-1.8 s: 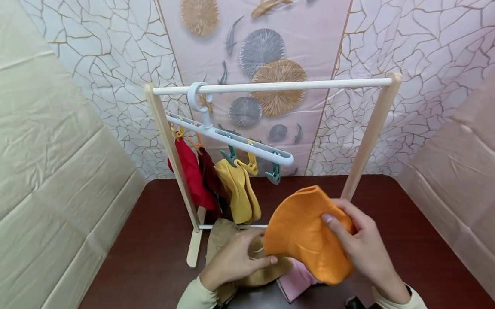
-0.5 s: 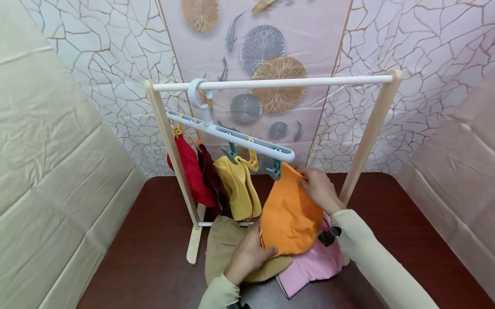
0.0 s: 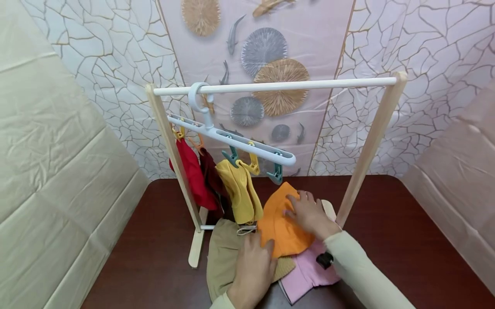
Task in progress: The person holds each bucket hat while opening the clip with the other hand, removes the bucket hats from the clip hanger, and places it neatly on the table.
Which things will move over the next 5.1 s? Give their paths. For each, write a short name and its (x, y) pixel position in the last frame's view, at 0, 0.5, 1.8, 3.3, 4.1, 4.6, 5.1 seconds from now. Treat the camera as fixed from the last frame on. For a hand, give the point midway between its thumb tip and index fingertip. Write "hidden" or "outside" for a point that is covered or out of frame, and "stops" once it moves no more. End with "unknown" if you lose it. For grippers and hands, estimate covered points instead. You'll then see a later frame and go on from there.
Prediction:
orange bucket hat: (283, 221) (284, 220) (286, 244) stops
red bucket hat: (192, 175) (192, 175) (192, 175) (192, 175) (257, 199) (266, 201) (266, 202)
pale blue clip hanger: (211, 132) (211, 132) (227, 131) (295, 127) (313, 125) (326, 126) (325, 126)
left hand: (279, 250) (287, 261) (219, 132) (227, 140) (254, 146) (278, 156) (278, 154)
right hand: (289, 202) (289, 218) (315, 150) (323, 139) (277, 184) (282, 186) (277, 179)

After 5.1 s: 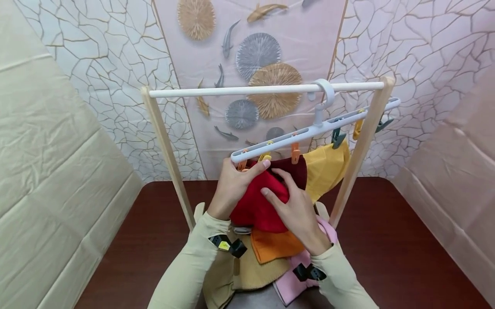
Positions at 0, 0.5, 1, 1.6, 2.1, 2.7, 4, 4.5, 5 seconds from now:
red bucket hat: (261, 203) (259, 206) (266, 209) (266, 221) (282, 215) (272, 230) (238, 237) (242, 240) (242, 240)
left hand: (272, 155) (272, 156) (276, 157) (269, 161) (254, 223) (239, 214) (247, 230) (260, 205) (260, 141)
right hand: (271, 180) (265, 178) (273, 188) (275, 203) (302, 191) (317, 212) (263, 255) (288, 235) (300, 231)

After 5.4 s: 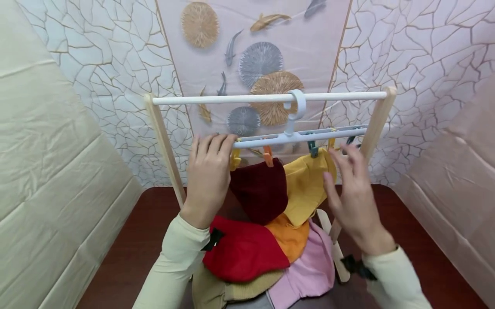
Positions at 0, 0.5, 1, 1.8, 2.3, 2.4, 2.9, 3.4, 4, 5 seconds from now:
yellow bucket hat: (306, 185) (306, 185) (306, 185) (288, 189) (296, 194) (296, 195) (290, 199) (294, 203) (319, 212) (290, 226)
pale blue clip hanger: (289, 137) (268, 136) (265, 137) (260, 139) stops
left hand: (236, 143) (217, 137) (258, 145) (260, 150) (292, 157) (292, 155) (294, 154) (279, 162) (282, 227) (274, 235)
right hand: (330, 163) (316, 149) (311, 161) (309, 165) (306, 176) (306, 177) (301, 189) (319, 202) (367, 205) (316, 209)

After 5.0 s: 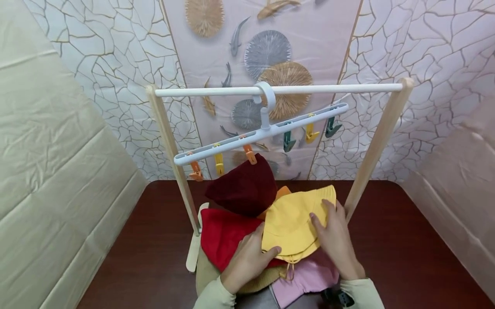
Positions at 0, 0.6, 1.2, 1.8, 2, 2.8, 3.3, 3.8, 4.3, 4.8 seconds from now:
yellow bucket hat: (296, 223) (301, 219) (293, 226) (286, 237) stops
maroon bucket hat: (244, 187) (244, 187) (244, 187) (244, 187) (244, 187) (251, 190) (254, 194) (248, 200) (249, 204) (269, 196)
left hand: (278, 231) (286, 232) (282, 245) (274, 212) (258, 177) (256, 149) (255, 156) (223, 188) (238, 202) (241, 210)
right hand: (323, 206) (319, 222) (313, 225) (301, 210) (283, 189) (264, 178) (275, 186) (282, 192) (288, 195) (320, 188)

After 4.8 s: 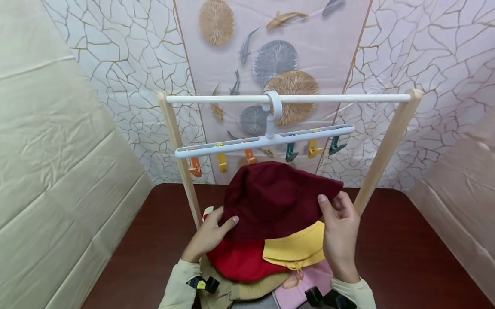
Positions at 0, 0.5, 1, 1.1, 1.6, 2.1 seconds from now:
maroon bucket hat: (275, 200) (264, 217) (249, 221) (249, 221) (245, 217) (246, 217)
left hand: (246, 214) (228, 211) (230, 229) (231, 231) (252, 241) (255, 245)
right hand: (326, 193) (315, 210) (289, 208) (286, 211) (280, 207) (271, 224)

